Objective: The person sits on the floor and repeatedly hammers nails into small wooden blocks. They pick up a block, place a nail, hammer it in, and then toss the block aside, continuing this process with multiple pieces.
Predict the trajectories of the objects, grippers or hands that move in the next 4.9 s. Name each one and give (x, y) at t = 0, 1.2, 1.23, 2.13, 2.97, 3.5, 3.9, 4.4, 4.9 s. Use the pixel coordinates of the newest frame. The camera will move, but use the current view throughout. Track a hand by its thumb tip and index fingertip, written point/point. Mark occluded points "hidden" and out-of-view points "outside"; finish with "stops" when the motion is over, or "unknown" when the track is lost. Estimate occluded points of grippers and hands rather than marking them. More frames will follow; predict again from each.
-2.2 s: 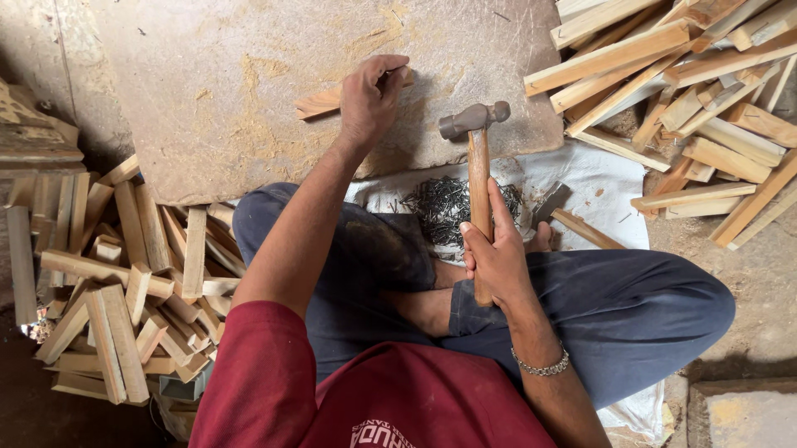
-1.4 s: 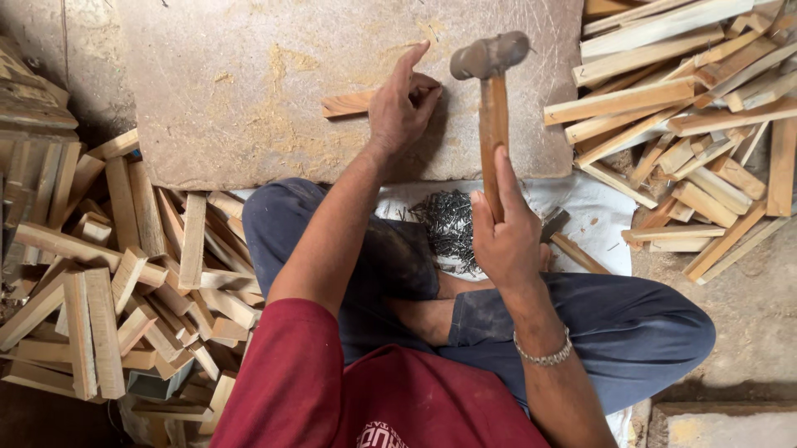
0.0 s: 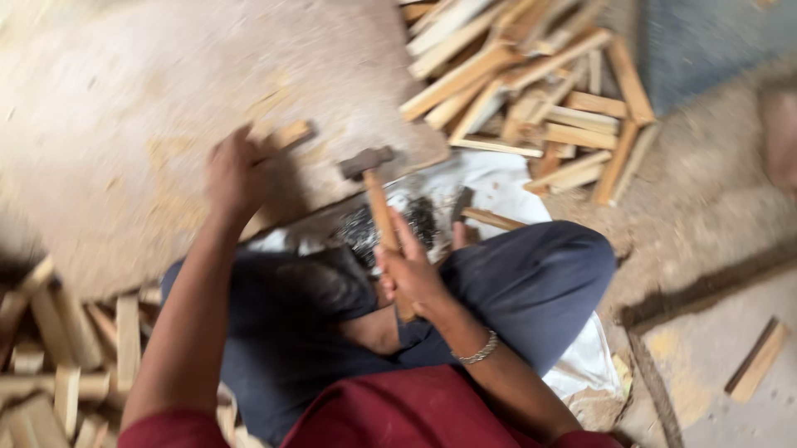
ball-peen hammer with wooden handle: (380, 214) (391, 199) (388, 196) (388, 198) (384, 201) (388, 207) (388, 204) (389, 206) (402, 199)
pale wooden block: hidden hidden hidden outside (170, 121) (261, 158) (263, 134) (251, 147) (242, 154)
yellowish wooden block: hidden hidden hidden hidden (114, 207) (129, 189) stops
left hand: (266, 157)/(248, 122) (109, 265)/(108, 252) (83, 277)/(84, 267) outside (180, 129)/(198, 127) (274, 166)/(273, 155) (265, 131)/(258, 125) (297, 163)/(284, 142) (396, 235)/(395, 232)
right hand: (378, 251)/(393, 208) (387, 233)/(399, 189) (388, 233)/(400, 190) (387, 235)/(400, 192) (382, 240)/(397, 196) (384, 243)/(399, 200) (386, 243)/(401, 200) (386, 242)/(402, 197) (398, 235)/(416, 192)

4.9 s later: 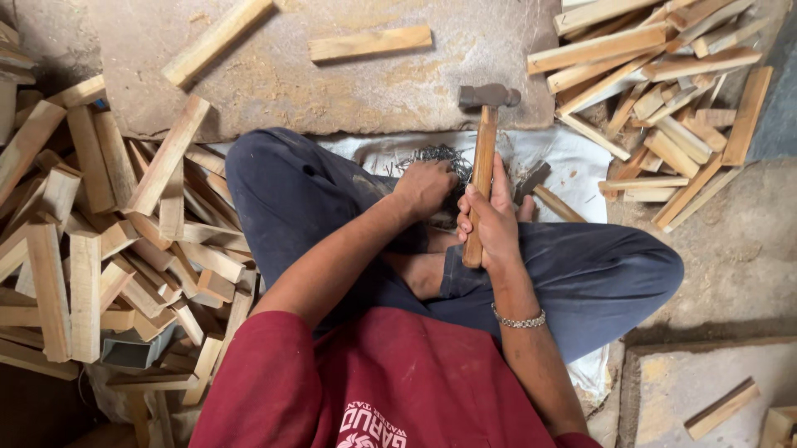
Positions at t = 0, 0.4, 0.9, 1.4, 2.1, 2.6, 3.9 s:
ball-peen hammer with wooden handle: (484, 156) (484, 109) (478, 118) (479, 150) (478, 153) (472, 61) (458, 151)
pale wooden block: (371, 44) (371, 44) (371, 44) (355, 46) (347, 51) (347, 49) (339, 48)
left hand: (449, 190)/(447, 188) (452, 187)/(453, 184) (437, 159)/(440, 148) (398, 38)/(405, 40) (396, 35)/(403, 33) (412, 48)/outside (395, 52)/(410, 7)
right hand: (470, 189)/(497, 155) (462, 154)/(495, 109) (461, 164)/(490, 117) (465, 188)/(487, 148) (462, 191)/(486, 153) (455, 142)/(482, 92) (445, 189)/(471, 150)

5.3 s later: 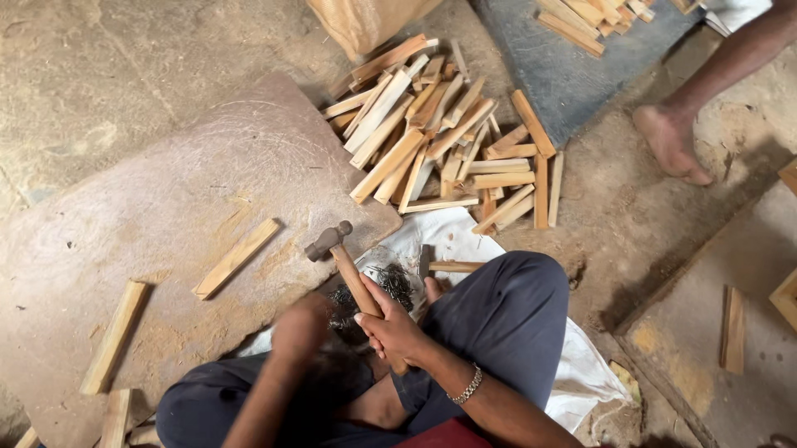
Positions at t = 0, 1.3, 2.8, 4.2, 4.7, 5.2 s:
ball-peen hammer with wooden handle: (354, 281) (311, 239) (328, 253) (353, 284) stops
pale wooden block: (237, 258) (237, 258) (225, 278) (231, 269) (324, 173) (421, 157)
left hand: (324, 309)/(321, 300) (361, 300)/(366, 296) (276, 237)/(263, 223) (242, 254)/(213, 230) (320, 193)/(283, 158) (203, 256)/(158, 247)
right hand: (358, 320)/(362, 275) (336, 282)/(327, 240) (352, 306)/(347, 262) (357, 321)/(360, 279) stops

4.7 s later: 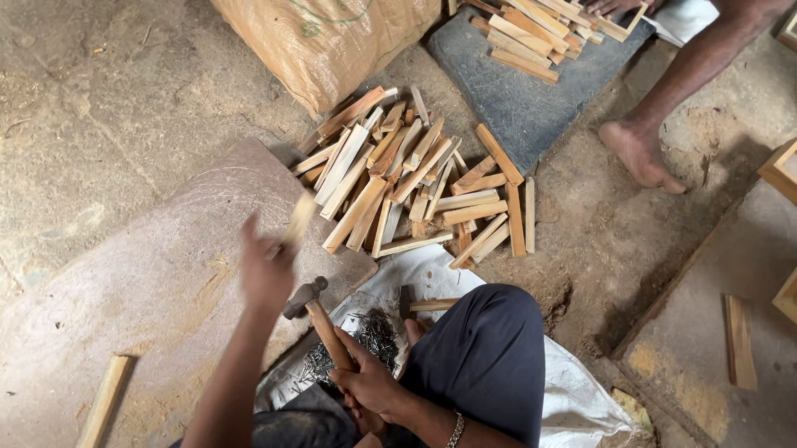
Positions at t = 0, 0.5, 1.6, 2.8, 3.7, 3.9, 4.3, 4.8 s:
ball-peen hammer with wooden handle: (329, 336) (332, 338) (332, 333) (338, 329) (296, 285) (274, 307) (324, 330) (328, 329)
pale wooden block: (294, 229) (383, 204) stops
yellowish wooden block: (102, 404) (102, 404) (200, 311) (160, 370) (160, 370) (160, 370) (160, 370) (176, 361)
left hand: (291, 249)/(252, 220) (186, 323)/(142, 319) (218, 315)/(214, 309) (267, 335)/(262, 332) (349, 353)/(346, 343) (327, 350)/(322, 341) (243, 314)/(245, 312) (236, 308)/(241, 303)
right hand: (331, 375)/(339, 330) (333, 375)/(340, 329) (338, 371)/(341, 323) (344, 366)/(350, 318) (319, 330)/(309, 286) (305, 344)/(287, 301) (332, 373)/(335, 321) (337, 373)/(341, 323)

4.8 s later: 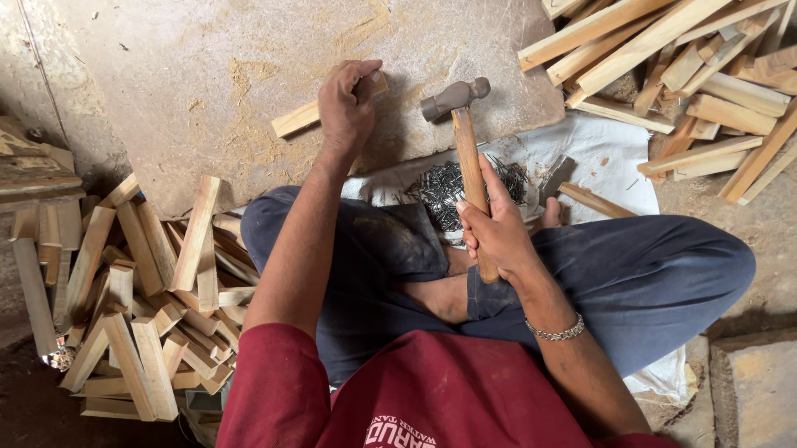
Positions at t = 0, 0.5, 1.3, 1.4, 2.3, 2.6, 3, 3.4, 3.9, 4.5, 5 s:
ball-peen hammer with wooden handle: (468, 156) (446, 123) (428, 88) (410, 101) (470, 174) (471, 171) (473, 169) (471, 173) (468, 170) (454, 103) (461, 143)
yellowish wooden block: (324, 107) (309, 112) (310, 107) (307, 109) (330, 82) (329, 116) (339, 87) (338, 86) (338, 86) (338, 86) (324, 96)
left hand: (369, 71)/(376, 68) (387, 72)/(378, 48) (370, 78)/(335, 27) (370, 77)/(336, 27) (293, 31)/(273, 29) (306, 101)/(272, 91) (366, 82)/(353, 68) (434, 201)/(432, 194) (449, 202)/(448, 192) (413, 153)/(413, 151) (376, 57)/(380, 48)
right hand: (459, 208)/(482, 156) (446, 184)/(457, 128) (428, 160)/(439, 117) (430, 164)/(433, 115) (459, 216)/(480, 164) (461, 216)/(483, 166) (464, 216)/(484, 167) (460, 212)/(480, 165) (458, 212)/(479, 164) (445, 163)/(464, 110) (449, 191)/(474, 138)

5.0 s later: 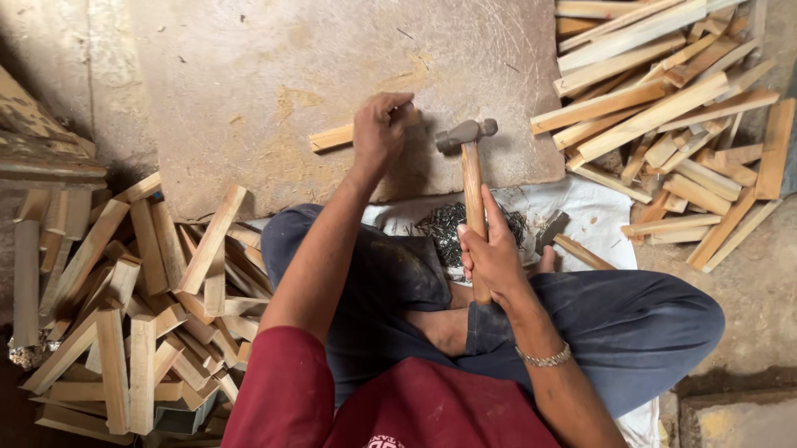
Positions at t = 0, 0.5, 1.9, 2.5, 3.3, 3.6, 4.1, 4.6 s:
ball-peen hammer with wooden handle: (473, 189) (476, 201) (444, 137) (464, 217) (459, 244) (458, 220) (460, 221) (453, 218)
yellowish wooden block: (357, 131) (354, 133) (360, 133) (361, 124) (635, 49) stops
long pale pinkish wooden block: (212, 238) (212, 238) (212, 238) (212, 238) (212, 238) (212, 238) (212, 238) (212, 195)
left hand: (405, 106)/(409, 99) (405, 111)/(408, 108) (394, 117)/(376, 68) (359, 117)/(355, 84) (530, 89)/(618, 111) (374, 161)/(440, 138) (226, 188)/(205, 178) (199, 181)/(186, 175)
right hand: (459, 230)/(484, 187) (464, 243)/(486, 200) (443, 197)/(456, 152) (453, 259)/(471, 218) (446, 252)/(460, 216) (441, 247)/(445, 244) stops

